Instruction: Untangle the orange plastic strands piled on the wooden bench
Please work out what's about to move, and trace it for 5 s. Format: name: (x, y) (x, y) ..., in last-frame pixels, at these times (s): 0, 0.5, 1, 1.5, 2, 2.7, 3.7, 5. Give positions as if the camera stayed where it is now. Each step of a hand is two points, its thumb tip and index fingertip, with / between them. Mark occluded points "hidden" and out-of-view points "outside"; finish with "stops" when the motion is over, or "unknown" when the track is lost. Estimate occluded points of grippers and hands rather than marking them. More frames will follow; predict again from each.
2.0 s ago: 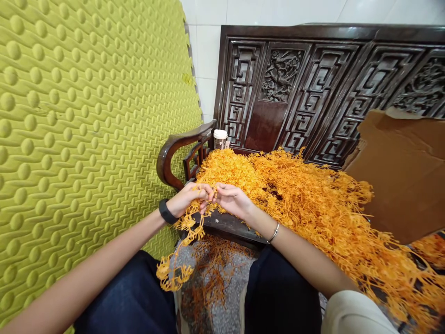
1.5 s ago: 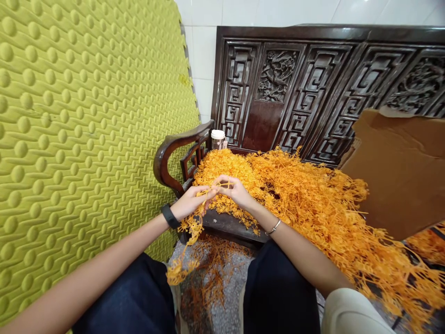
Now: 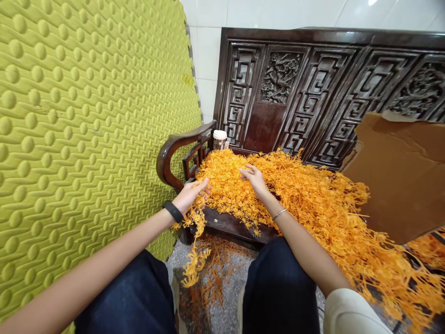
left hand: (209, 179)/(210, 189) (208, 179)/(211, 182) (204, 178)/(207, 180) (207, 184)/(208, 184) (219, 197)/(220, 195) (210, 198)/(208, 201) (204, 180)/(210, 178) (214, 194)/(211, 199)
right hand: (240, 170)/(245, 166) (221, 181)/(219, 181) (208, 207)/(209, 197) (210, 199)/(211, 192) (218, 190)/(220, 188) (218, 187)/(219, 190) (211, 191)/(211, 193) (221, 191)/(219, 194)

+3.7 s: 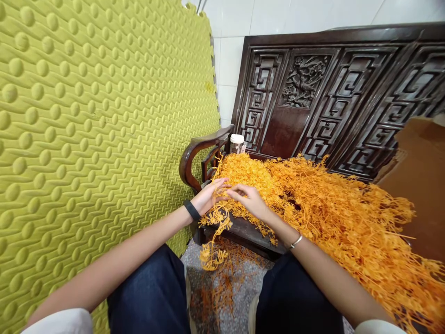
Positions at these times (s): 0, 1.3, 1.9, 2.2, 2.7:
orange plastic branched strand: (218, 223) (214, 219) (212, 221) (216, 221) (230, 231)
left hand: (223, 182)/(228, 180) (234, 197)/(230, 201) (229, 188)/(230, 193) (226, 187)/(227, 185) (227, 205)/(220, 203)
right hand: (230, 193)/(229, 195) (240, 194)/(239, 196) (248, 182)/(250, 175) (250, 187)/(250, 173) (226, 205)/(225, 207)

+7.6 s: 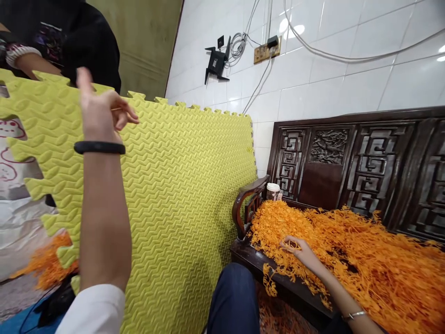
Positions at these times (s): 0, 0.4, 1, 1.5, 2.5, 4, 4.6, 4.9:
orange plastic branched strand: (282, 267) (282, 268) (261, 261) (250, 224) (256, 250) (256, 238) (250, 239) (256, 237)
left hand: (134, 105)/(114, 87) (170, 219)/(193, 215) (277, 232)/(281, 229) (253, 206)/(255, 208) (261, 235)/(266, 235) (255, 219)/(259, 220) (257, 216)/(260, 218) (263, 216)/(264, 216)
right hand: (281, 245)/(285, 249) (282, 247)/(283, 250) (275, 232)/(268, 229) (271, 231)/(265, 230) (270, 233)/(272, 231) (289, 221)/(287, 220) (294, 226)/(293, 219) (266, 244)/(263, 231)

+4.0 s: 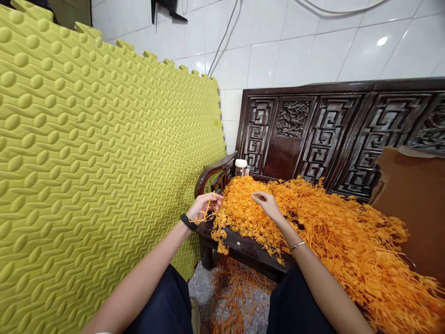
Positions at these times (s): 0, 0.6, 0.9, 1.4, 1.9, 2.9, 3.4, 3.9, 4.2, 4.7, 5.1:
orange plastic branched strand: (218, 221) (212, 222) (219, 219) (233, 236) (232, 250) (215, 242) (213, 244) (229, 243) (239, 239) (245, 240) (248, 241)
left hand: (216, 200)/(221, 201) (220, 196)/(224, 198) (226, 196)/(229, 195) (239, 216)/(237, 211) (243, 219)/(238, 221) (240, 218)/(234, 224) (232, 203)/(234, 213) (231, 200)/(234, 203) (233, 202)/(234, 207) (242, 219)/(235, 215) (243, 218)/(237, 222)
right hand: (252, 198)/(251, 196) (257, 201)/(256, 194) (229, 225)/(227, 211) (240, 211)/(238, 204) (240, 217)/(237, 212) (246, 212)/(245, 215) (254, 198)/(253, 195) (258, 197)/(258, 192) (241, 211)/(237, 209) (240, 211)/(239, 210) (243, 208)/(243, 211)

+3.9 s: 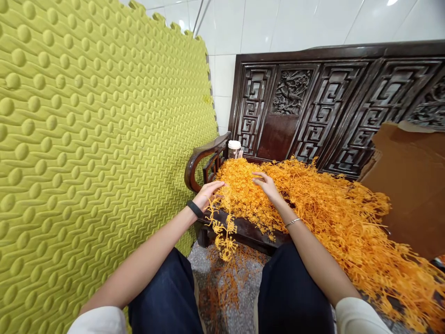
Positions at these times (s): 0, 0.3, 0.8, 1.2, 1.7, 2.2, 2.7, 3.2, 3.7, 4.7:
orange plastic branched strand: (222, 227) (232, 222) (239, 223) (241, 224) (226, 238) (216, 235) (229, 233) (220, 207) (225, 213) (219, 221)
left hand: (224, 184)/(227, 187) (226, 186)/(227, 191) (235, 203)/(228, 199) (236, 202)/(231, 206) (230, 204)/(228, 208) (226, 204)/(225, 209) (225, 190)/(222, 197) (223, 184)/(222, 191) (225, 184)/(231, 196) (229, 199)/(227, 203)
right hand: (252, 180)/(252, 174) (234, 195)/(231, 193) (233, 195)/(233, 194) (236, 192)/(236, 195) (238, 196)/(236, 199) (236, 199)/(233, 200) (254, 178)/(255, 175) (252, 180)/(253, 174) (230, 202)/(221, 198) (230, 194)/(230, 189)

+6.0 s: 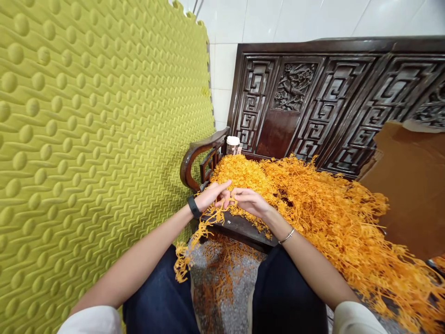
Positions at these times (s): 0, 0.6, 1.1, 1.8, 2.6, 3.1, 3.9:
orange plastic branched strand: (200, 230) (198, 228) (199, 227) (230, 216) (224, 219) (220, 219) (213, 217)
left hand: (231, 182)/(227, 208) (229, 184)/(226, 207) (228, 186)/(223, 206) (225, 179)/(230, 183) (233, 189)/(228, 193) (234, 197)/(232, 195) (230, 195)/(226, 201)
right hand: (236, 198)/(232, 202) (236, 201)/(232, 203) (234, 201)/(232, 203) (251, 177)/(252, 174) (232, 195)/(228, 192) (234, 192)/(232, 190) (236, 193)/(237, 196)

